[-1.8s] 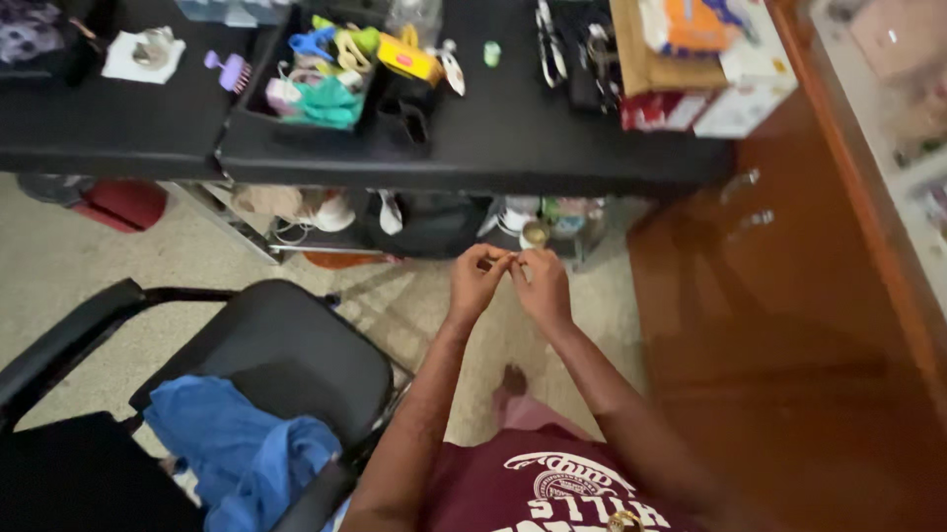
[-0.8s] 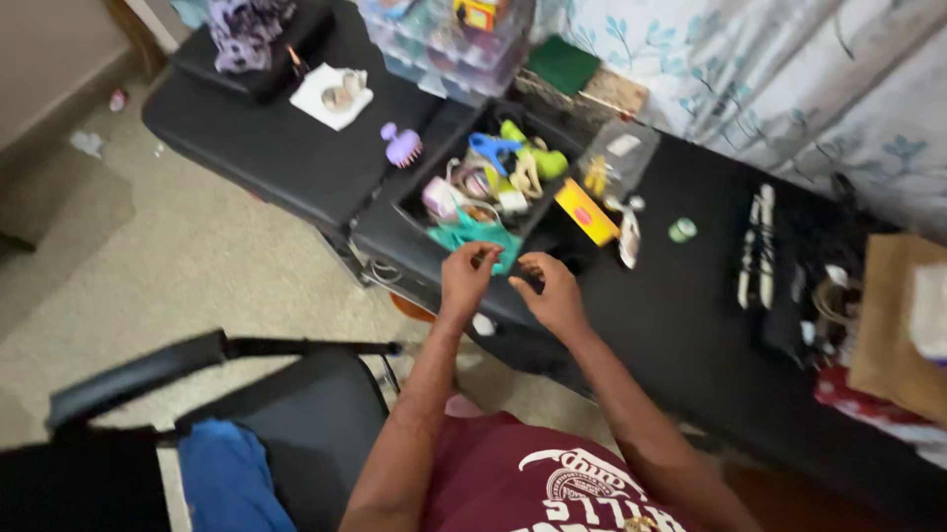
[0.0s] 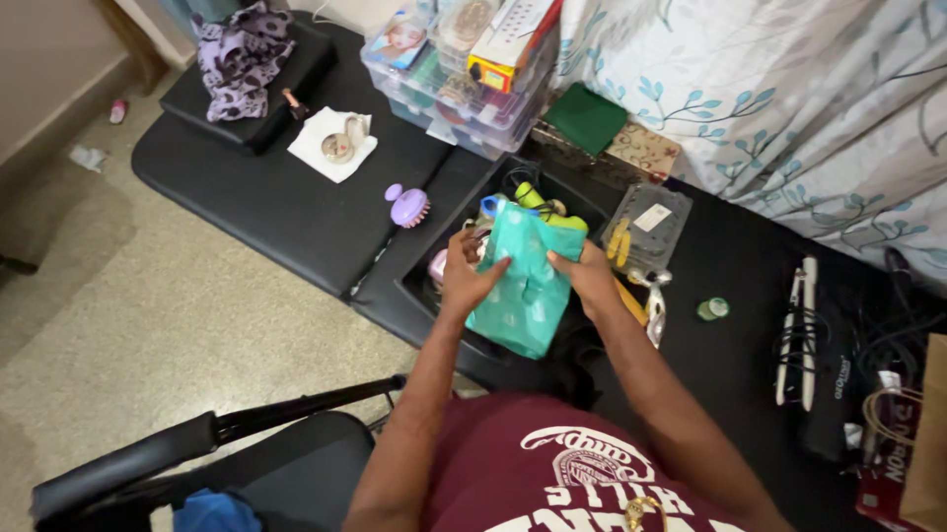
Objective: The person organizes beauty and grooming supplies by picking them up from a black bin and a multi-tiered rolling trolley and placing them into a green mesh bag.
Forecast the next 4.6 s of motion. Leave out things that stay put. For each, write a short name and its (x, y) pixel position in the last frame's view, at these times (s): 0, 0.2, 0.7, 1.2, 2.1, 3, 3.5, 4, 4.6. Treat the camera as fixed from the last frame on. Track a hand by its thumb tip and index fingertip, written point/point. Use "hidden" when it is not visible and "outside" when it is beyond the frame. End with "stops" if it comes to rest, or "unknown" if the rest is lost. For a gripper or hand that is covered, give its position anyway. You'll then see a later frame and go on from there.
teal patterned plastic bag: (525, 281) (544, 262) (517, 263) (508, 262) (517, 268) (522, 275) (523, 282) (513, 294) (492, 235)
left hand: (508, 263)/(473, 228) (521, 277)/(484, 243) (500, 270)/(495, 272) (493, 278)/(495, 269) (435, 251)/(425, 258) (451, 224)/(444, 225) (439, 226)/(437, 237) (457, 281)/(447, 265) (460, 262)/(457, 253)
right hand: (548, 254)/(549, 238) (565, 240)/(560, 232) (539, 259)/(526, 252) (516, 258)/(540, 234) (583, 253)/(576, 256) (590, 229)/(587, 240) (597, 235)/(599, 249) (579, 278)/(586, 266) (581, 250)/(559, 257)

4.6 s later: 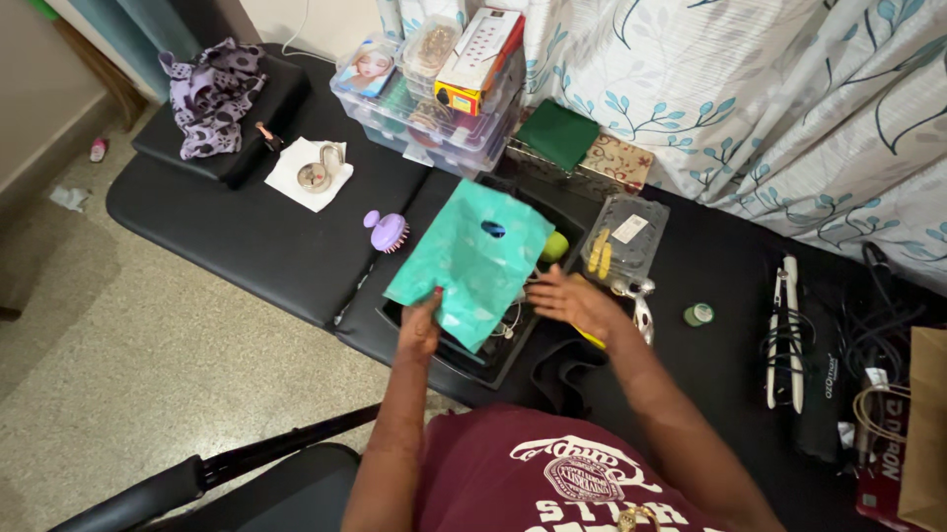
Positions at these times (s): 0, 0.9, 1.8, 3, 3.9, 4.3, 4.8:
teal patterned plastic bag: (471, 262) (508, 300) (543, 303) (693, 341) (701, 345) (681, 405) (693, 412)
black fabric band: (562, 377) (562, 377) (562, 377) (564, 368) (530, 307) (548, 308) (572, 290)
left hand: (441, 291)/(439, 281) (453, 300)/(465, 291) (499, 282)/(492, 247) (544, 337)/(544, 312) (515, 283)/(523, 275) (531, 283)/(536, 279) (540, 265)/(553, 270)
right hand: (559, 271)/(539, 278) (550, 288)/(542, 283) (583, 289)/(581, 270) (698, 352)/(767, 334) (655, 369)/(665, 352) (638, 387)/(640, 382) (572, 352)/(582, 292)

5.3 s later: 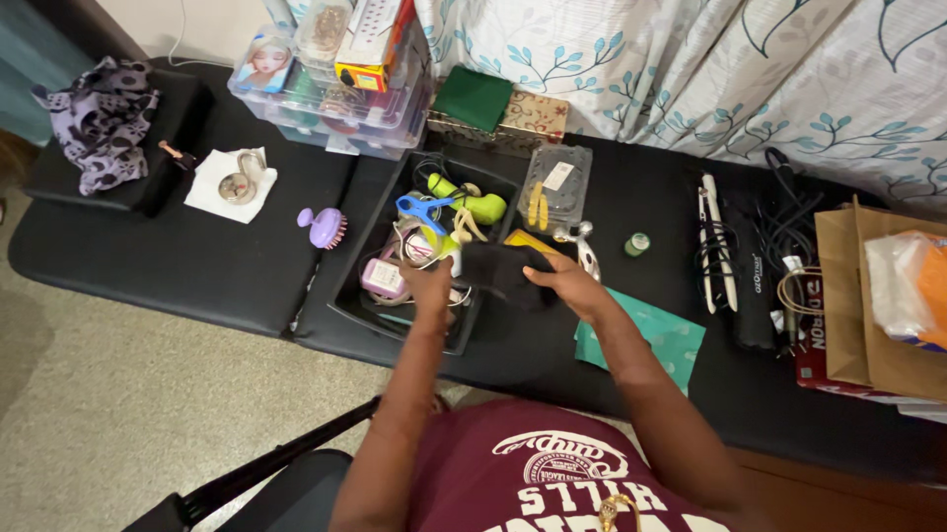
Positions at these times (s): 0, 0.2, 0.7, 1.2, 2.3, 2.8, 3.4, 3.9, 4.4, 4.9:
black fabric band: (503, 273) (519, 280) (512, 264) (518, 286) (466, 285) (486, 283) (493, 261) (461, 261) (466, 247) (559, 269)
left hand: (453, 255)/(422, 246) (521, 272)/(501, 251) (506, 276)/(482, 260) (504, 283)/(474, 282) (436, 238)/(467, 238) (495, 278)/(502, 273) (500, 250)/(504, 228) (440, 231)/(429, 206) (441, 244)/(424, 223) (560, 317)/(559, 297)
right hand: (525, 269)/(518, 256) (519, 263)/(516, 261) (524, 259)/(526, 249) (556, 230)/(562, 228) (474, 285)/(460, 255) (503, 277)/(498, 242) (507, 281)/(505, 235) (499, 320)/(487, 287) (514, 285)/(514, 264) (583, 243)/(564, 248)

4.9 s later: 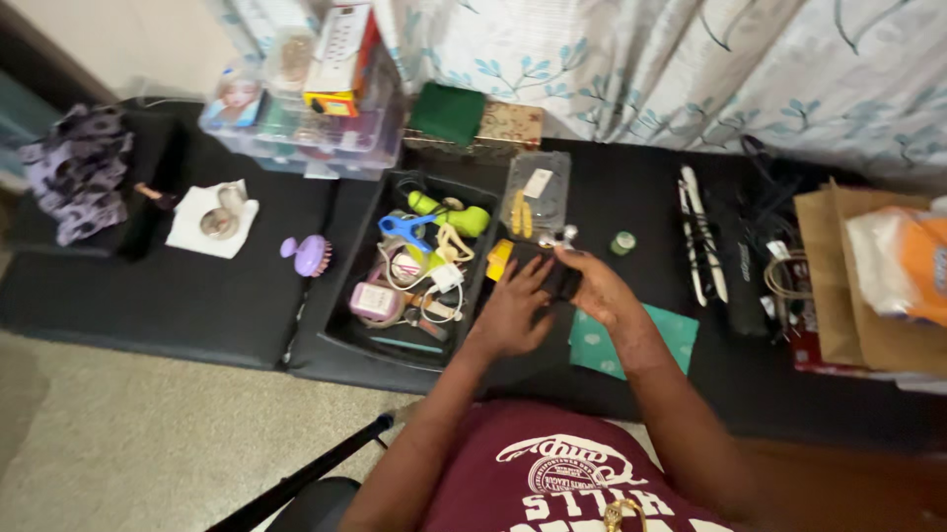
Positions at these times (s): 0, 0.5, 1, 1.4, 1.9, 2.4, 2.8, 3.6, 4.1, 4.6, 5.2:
black fabric band: (545, 272) (627, 328) (618, 335) (614, 328) (625, 333) stops
white charger with cable: (445, 278) (445, 278) (445, 278) (445, 278) (454, 280) (447, 279) (423, 238) (350, 205) (235, 214) (402, 220) (402, 207)
left hand: (551, 319)/(548, 300) (605, 372)/(617, 347) (589, 377)/(605, 338) (499, 274)/(499, 268) (461, 278)/(447, 279) (448, 290)/(438, 271) (439, 249)/(409, 235) (363, 209)/(351, 182) (239, 214)/(227, 192) (423, 237)/(396, 201) (424, 210)/(395, 200)
right hand: (567, 244)/(548, 251) (631, 318)/(637, 318) (615, 337)/(635, 307) (609, 285)/(627, 263) (476, 290)/(478, 269) (475, 287)/(474, 274) (441, 286)/(442, 237) (430, 241)/(419, 209) (481, 216)/(485, 232) (511, 197)/(506, 211) (467, 253)/(468, 256)

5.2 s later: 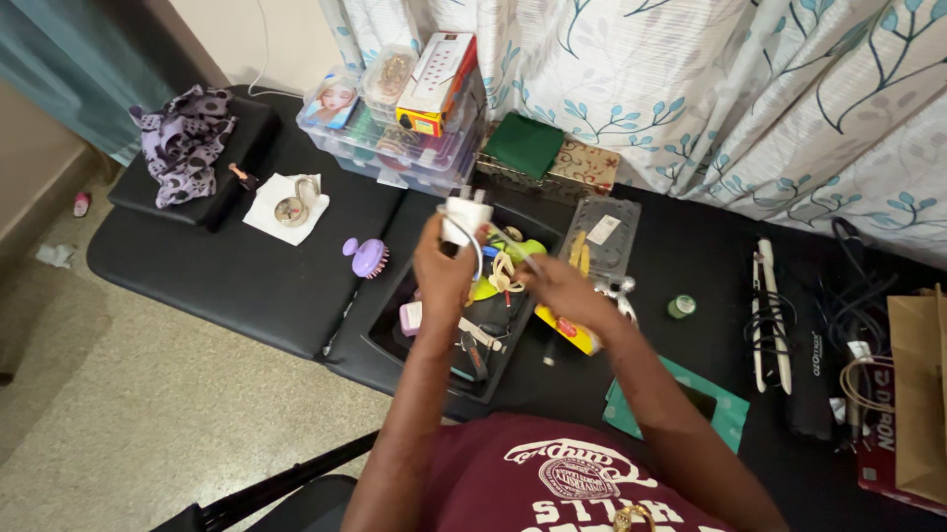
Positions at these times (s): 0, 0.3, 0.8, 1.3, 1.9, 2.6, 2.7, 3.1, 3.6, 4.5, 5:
white charger with cable: (466, 222) (489, 256) (544, 298) (545, 274) (649, 327) (679, 302) (683, 298) (678, 292) (682, 334) stops
lime green corded massager: (518, 248) (518, 248) (518, 248) (518, 248) (518, 248) (508, 217) (508, 221) (508, 206) (516, 102) (429, 188) (397, 204)
left hand: (486, 229)/(459, 214) (495, 273)/(485, 234) (538, 310)/(545, 299) (562, 280)/(535, 272) (607, 338)/(604, 324) (505, 247)/(513, 231) (503, 248)/(507, 235) (514, 238)/(509, 220) (499, 162)/(510, 158) (443, 195)/(437, 190) (387, 202)/(405, 194)
right hand: (519, 276)/(519, 279) (496, 327)/(497, 321) (539, 260)/(529, 267) (566, 276)/(542, 264) (645, 311)/(646, 310) (659, 305)/(699, 295) (660, 301)/(701, 292) (663, 283)/(703, 276) (595, 232)/(629, 198) (503, 252)/(499, 213) (472, 264)/(521, 190)

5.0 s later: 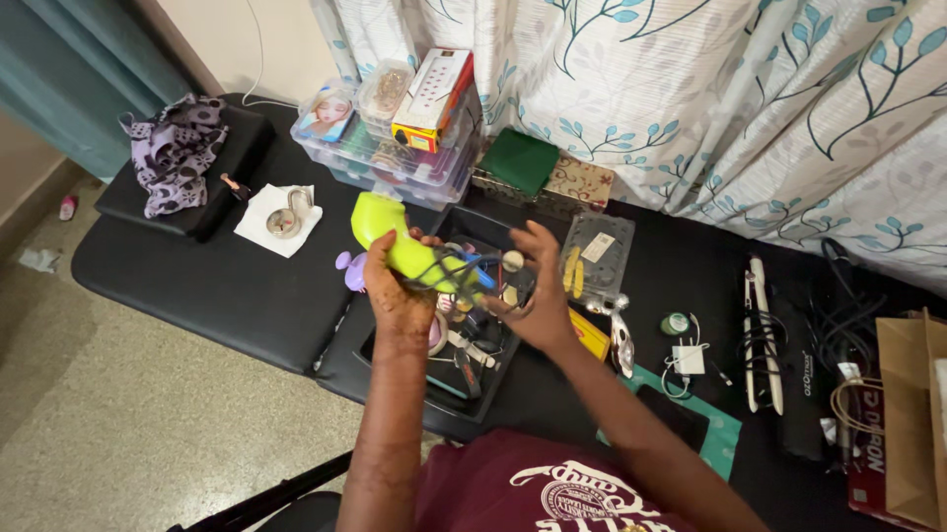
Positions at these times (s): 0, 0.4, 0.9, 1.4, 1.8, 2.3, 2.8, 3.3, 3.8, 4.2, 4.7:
lime green corded massager: (407, 247) (422, 249) (350, 245) (317, 246) (303, 258) (349, 251) (404, 246) (374, 250) (364, 245) (268, 268) (121, 354)
left hand: (392, 233)/(411, 224) (400, 235)/(439, 214) (321, 229)/(335, 220) (305, 222)/(277, 220) (280, 236)/(270, 239) (318, 231)/(324, 233) (380, 232)/(381, 230) (361, 230)/(339, 229) (314, 222)/(356, 205) (209, 259)/(241, 252) (47, 378)/(72, 351)
right hand: (479, 299)/(532, 224) (473, 331)/(474, 316) (522, 321)/(521, 313) (536, 292)/(530, 273) (538, 285)/(537, 276) (516, 284)/(513, 276) (515, 284)/(516, 275) (524, 285)/(515, 309) (610, 242)/(602, 253) (687, 252)/(672, 271) (905, 321)/(898, 320)

